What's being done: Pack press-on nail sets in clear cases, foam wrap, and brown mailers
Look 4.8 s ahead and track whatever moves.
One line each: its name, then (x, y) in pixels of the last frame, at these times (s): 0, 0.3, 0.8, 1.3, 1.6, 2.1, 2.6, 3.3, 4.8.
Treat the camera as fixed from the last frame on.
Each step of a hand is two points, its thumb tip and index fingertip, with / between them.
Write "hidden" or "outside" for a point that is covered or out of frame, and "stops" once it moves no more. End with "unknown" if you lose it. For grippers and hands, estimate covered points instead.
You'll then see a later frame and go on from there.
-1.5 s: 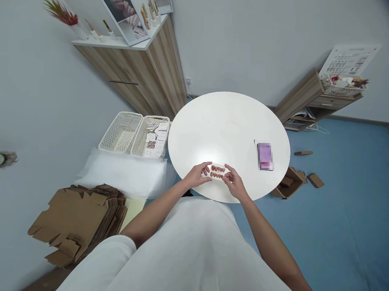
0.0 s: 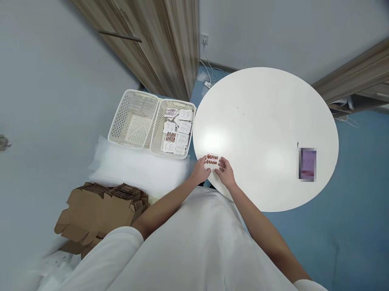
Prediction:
white card of red-brown press-on nails: (212, 161) (209, 155) (204, 145) stops
left hand: (209, 169)/(207, 156) (206, 164)/(204, 150) (203, 154)/(200, 141) (202, 153)/(200, 141) (202, 158)/(201, 146) (209, 176)/(207, 167) (179, 202)/(174, 189) (141, 181)/(140, 169) (129, 132)/(122, 130)
right hand: (216, 170)/(221, 157) (211, 164)/(217, 152) (206, 154)/(212, 142) (206, 154)/(212, 144) (212, 161)/(216, 151) (223, 177)/(222, 170) (197, 187)/(196, 179) (160, 165)/(159, 157) (136, 128)/(134, 123)

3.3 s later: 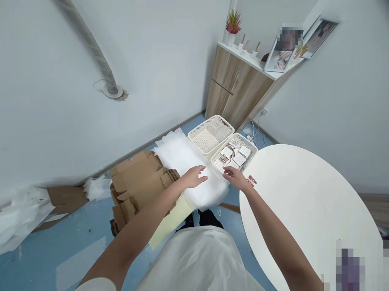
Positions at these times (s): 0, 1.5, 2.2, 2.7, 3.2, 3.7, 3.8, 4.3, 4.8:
clear hinged plastic case: hidden (213, 141) (244, 206) (322, 272) outside outside outside outside outside
left hand: (207, 179)/(206, 169) (211, 141)/(206, 137) (241, 200)/(240, 187) outside/(324, 253) outside/(362, 281) outside/(361, 283) outside/(357, 280) outside/(357, 286) outside/(360, 286)
right hand: (223, 176)/(222, 170) (220, 142)/(218, 138) (247, 221)/(257, 197) outside/(333, 266) outside outside outside outside outside

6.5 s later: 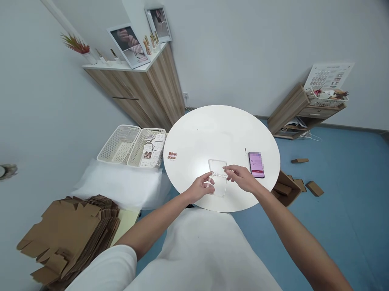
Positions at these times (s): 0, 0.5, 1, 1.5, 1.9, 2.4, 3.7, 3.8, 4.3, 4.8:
white card of red-brown press-on nails: (172, 156) (172, 156) (172, 156) (172, 156) (172, 156) (172, 156) (172, 157) (172, 157) (177, 161) (198, 170)
left hand: (217, 191)/(216, 173) (213, 187)/(209, 173) (213, 186)/(212, 174) (214, 185)/(213, 177) (213, 185)/(210, 174) (200, 181)/(200, 172) (166, 160)/(170, 154) (166, 160)/(171, 154) (173, 166)/(176, 155) (193, 176)/(196, 164)
right hand: (227, 173)/(222, 170) (221, 183)/(222, 174) (221, 183)/(222, 174) unknown

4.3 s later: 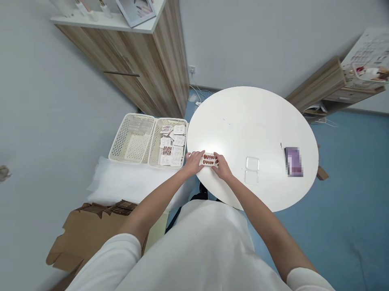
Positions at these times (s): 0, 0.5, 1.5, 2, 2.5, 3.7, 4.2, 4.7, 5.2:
white card of red-brown press-on nails: (209, 160) (237, 171) (252, 177) (252, 177) (251, 178) (228, 182) (224, 181) stops
clear hinged plastic case: (252, 171) (252, 171) (252, 171) (252, 170) (251, 171) (229, 175) (224, 179) (222, 179) (221, 177)
left hand: (203, 165)/(205, 152) (230, 177)/(233, 163) (246, 183)/(247, 171) (247, 184)/(247, 170) (246, 182)/(245, 176) (221, 183)/(220, 177) (217, 181)/(216, 175) (215, 181)/(214, 175) (213, 179)/(213, 175)
right hand: (214, 166)/(214, 153) (239, 179)/(243, 165) (256, 184)/(255, 172) (256, 184)/(255, 171) (255, 183)/(254, 172) (237, 173)/(235, 168) (233, 175)/(233, 172) (233, 176)/(231, 170) (229, 181)/(228, 174)

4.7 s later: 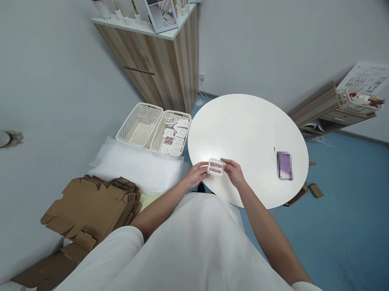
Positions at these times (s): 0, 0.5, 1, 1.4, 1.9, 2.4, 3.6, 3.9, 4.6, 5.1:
white card of red-brown press-on nails: (215, 168) (215, 167) (219, 167) (224, 166) (208, 160) (198, 143) stops
clear hinged plastic case: (215, 167) (215, 165) (219, 166) (224, 165) (208, 159) (198, 143) stops
left hand: (209, 168)/(209, 165) (207, 166)/(208, 164) (214, 171)/(213, 171) (216, 170)/(213, 165) (206, 165)/(202, 159) (198, 150)/(194, 144) (173, 186)/(171, 181) (164, 185)/(161, 178) (163, 187)/(158, 179) (149, 169)/(152, 171)
right hand: (225, 165)/(224, 161) (222, 169)/(221, 164) (225, 169)/(225, 165) (229, 168)/(231, 166) (213, 162)/(215, 159) (202, 149)/(205, 144) (186, 176)/(183, 171) (172, 179)/(168, 175) (159, 167)/(158, 163) (152, 173)/(150, 171)

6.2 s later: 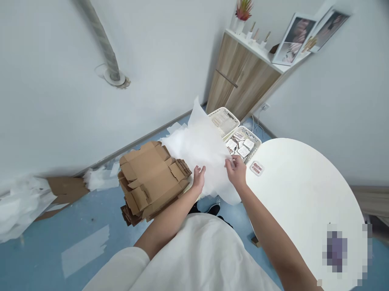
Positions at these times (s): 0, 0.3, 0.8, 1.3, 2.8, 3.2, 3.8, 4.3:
white foam wrap sheet: (208, 152) (231, 162) (282, 214) (301, 223) (302, 218) (311, 220) (305, 217) (299, 210)
right hand: (228, 162)/(228, 159) (260, 178)/(262, 182) (307, 237)/(306, 226) (332, 238)/(332, 230) (337, 213)/(329, 208) (345, 207)/(339, 200) (302, 235)/(313, 229) (292, 238)/(299, 226)

